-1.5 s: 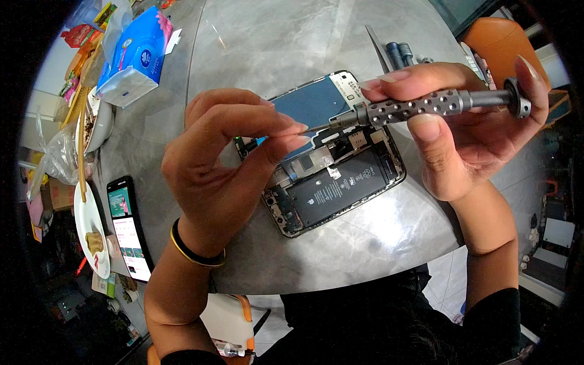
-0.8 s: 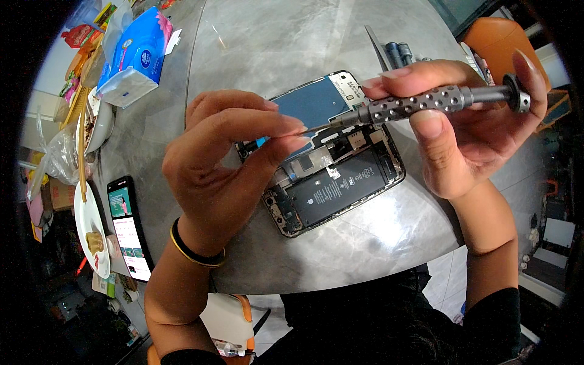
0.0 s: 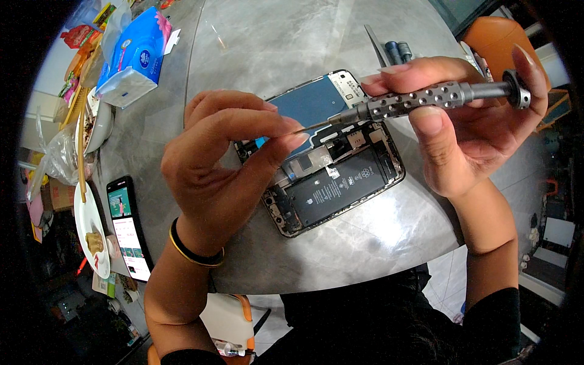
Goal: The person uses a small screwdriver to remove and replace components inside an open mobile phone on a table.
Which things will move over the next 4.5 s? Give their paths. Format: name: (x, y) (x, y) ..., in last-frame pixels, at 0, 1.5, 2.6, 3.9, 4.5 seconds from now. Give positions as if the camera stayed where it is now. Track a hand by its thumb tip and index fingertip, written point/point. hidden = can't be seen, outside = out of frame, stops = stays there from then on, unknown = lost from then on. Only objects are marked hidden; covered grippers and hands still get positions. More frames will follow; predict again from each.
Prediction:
silver perforated precision screwdriver: (420, 99) (424, 111) (383, 91) (378, 82) (377, 82)
left hand: (283, 143)/(275, 130) (282, 144)/(277, 131) (276, 122)/(270, 94) (281, 130)/(277, 112) (292, 152)/(296, 131)
right hand: (418, 117)/(510, 35) (407, 136)/(539, 62) (367, 112)/(397, 17) (368, 95)/(384, 13) (370, 95)/(385, 15)

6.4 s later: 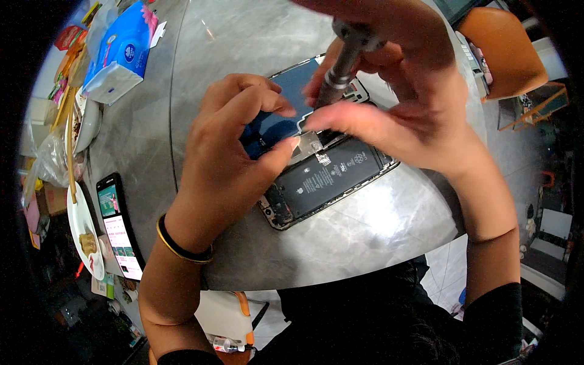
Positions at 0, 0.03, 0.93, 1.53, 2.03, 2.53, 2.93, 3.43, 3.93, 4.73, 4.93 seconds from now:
silver perforated precision screwdriver: (337, 80) (337, 87) (349, 78) (349, 82) (403, 19) (355, 17) (348, 28) (398, 7) (397, 15) (387, 20) (386, 22)
opened phone with attached screen: (312, 145) (312, 146) (311, 146) (312, 148) (314, 143) (314, 143) (317, 153) (323, 168) stops
left hand: (283, 139)/(280, 114) (284, 139)/(281, 114) (282, 139)/(281, 111) (282, 139)/(281, 111) (280, 140)/(279, 101) (282, 142)/(260, 106) (291, 151)/(263, 105) (303, 153)/(270, 97) (208, 77)/(216, 69) (220, 92)/(221, 70) (227, 90)/(232, 80)
right hand: (329, 118)/(273, 17) (335, 127)/(268, 34) (341, 119)/(297, 12) (325, 118)/outside (373, 29)/outside (346, 28)/outside (339, 44)/outside (400, 3)/outside (406, 6)/outside (382, 20)/outside (381, 22)/outside

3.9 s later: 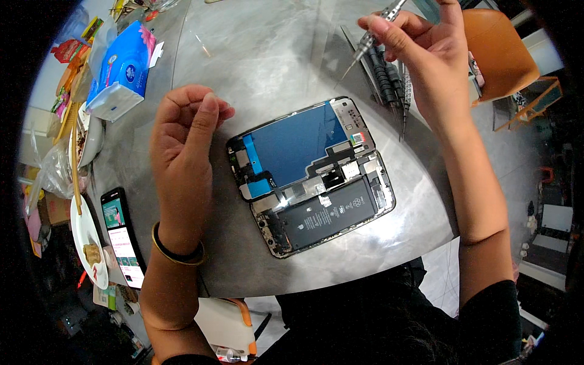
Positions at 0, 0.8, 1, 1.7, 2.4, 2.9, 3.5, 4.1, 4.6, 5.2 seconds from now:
silver perforated precision screwdriver: (377, 30) (367, 36) (367, 38) (364, 40) (374, 49) (353, 56) (331, 64) (320, 64) (337, 56) (343, 68)
left hand: (205, 100)/(212, 92) (216, 112)/(217, 91) (223, 110)/(227, 101) (220, 104)/(219, 89) (210, 103)/(211, 87) (243, 122)/(241, 111) (256, 128)/(253, 119) (255, 124)/(253, 118) (259, 126)/(252, 112) (268, 139)/(250, 117)
right hand: (383, 21)/outside (362, 38)/outside (361, 40)/outside (358, 41)/outside (362, 57)/outside (342, 69)/outside (323, 80)/(348, 4) (310, 79)/(328, 8) (326, 72)/outside (335, 82)/outside

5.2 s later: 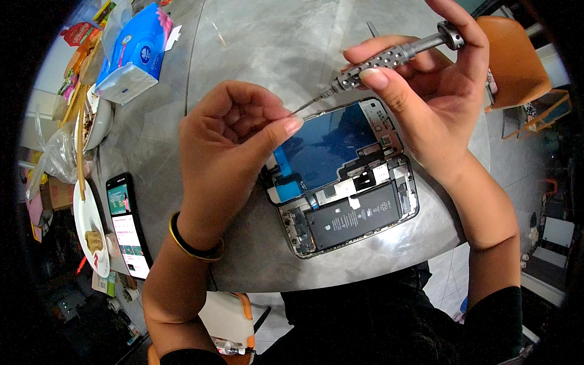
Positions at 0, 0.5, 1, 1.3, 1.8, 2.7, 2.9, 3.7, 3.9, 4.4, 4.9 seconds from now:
silver perforated precision screwdriver: (379, 63) (399, 94) (394, 95) (394, 96) (402, 93) (360, 181) (360, 182) (349, 208) (346, 214) (360, 189) (370, 170)
left hand: (293, 129)/(275, 105) (292, 126)/(279, 98) (293, 126)/(279, 101) (294, 127)/(281, 102) (288, 128)/(276, 89) (290, 163)/(308, 156) (291, 162)/(310, 157) (294, 162)/(310, 154) (296, 155)/(311, 149) (303, 161)/(313, 149) (296, 155)/(312, 141)
right hand: (370, 76)/(432, 1) (378, 113)/(478, 15) (372, 113)/(483, 21) (370, 118)/(475, 22) (381, 122)/(484, 10) (336, 207)/(336, 185) (339, 209)/(334, 190) (350, 234)/(320, 188) (351, 255)/(325, 243) (345, 234)/(315, 200) (368, 267)/(323, 202)

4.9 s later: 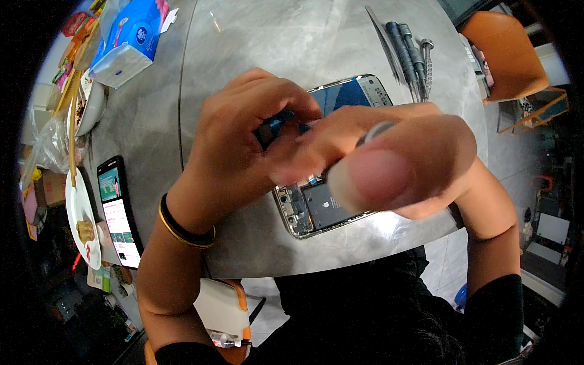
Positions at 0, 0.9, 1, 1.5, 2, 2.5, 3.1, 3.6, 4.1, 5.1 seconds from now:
silver perforated precision screwdriver: (370, 140) (351, 175) (347, 180) (404, 88) (380, 107) (381, 102) (382, 105) (385, 119) (383, 123) (390, 125)
opened phone with attached screen: (319, 186) (319, 186) (319, 186) (319, 186) (345, 159) stops
left hand: (292, 129)/(308, 114) (294, 127)/(311, 104) (293, 126)/(312, 104) (305, 158)/(319, 96) (296, 168)/(315, 100) (292, 162)/(310, 96) (292, 172)/(313, 88) (297, 170)/(321, 78) (298, 168)/(319, 91) (294, 168)/(316, 70)
right hand: (369, 245)/(321, 174) (343, 208)/(309, 198) (343, 203)/(312, 197) (370, 132)/outside (356, 136)/(370, 24) (359, 140)/(370, 33) (366, 141)/(372, 35) (375, 143)/(384, 35) (369, 141)/(370, 32) (379, 148)/(378, 36)

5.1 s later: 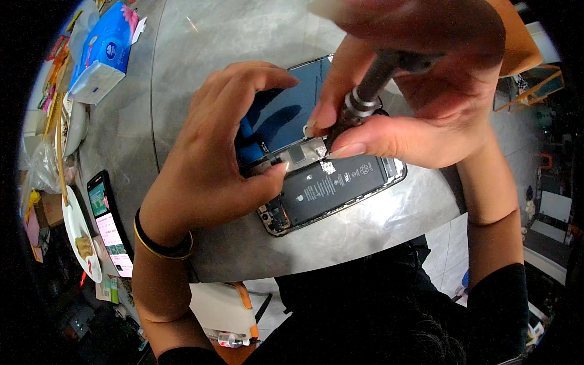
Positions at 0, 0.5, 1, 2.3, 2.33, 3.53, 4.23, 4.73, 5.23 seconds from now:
silver perforated precision screwdriver: (357, 107) (343, 112) (338, 124) (331, 121) (325, 126) (347, 103) (324, 150) (307, 132) hidden
opened phone with attached screen: (317, 149) (314, 150) (313, 151) (308, 162) (306, 165) (269, 131) (294, 165) (303, 155) (305, 184)
left hand: (269, 165)/(277, 59) (270, 168)/(281, 65) (273, 166)/(283, 69) (281, 177)/(280, 67) (279, 177)/(280, 68) (281, 167)/(284, 79) (258, 160)/(286, 84) (259, 163)/(283, 80) (263, 162)/(283, 72)
right hand: (349, 134)/(328, 7) (338, 141)/(315, 14) (338, 146)/(310, 16) (315, 169)/(318, 22) (315, 169)/(318, 25) (291, 184)/(255, 157) (324, 205)/(276, 142) (299, 187)/(253, 129) (307, 180)/(227, 109)

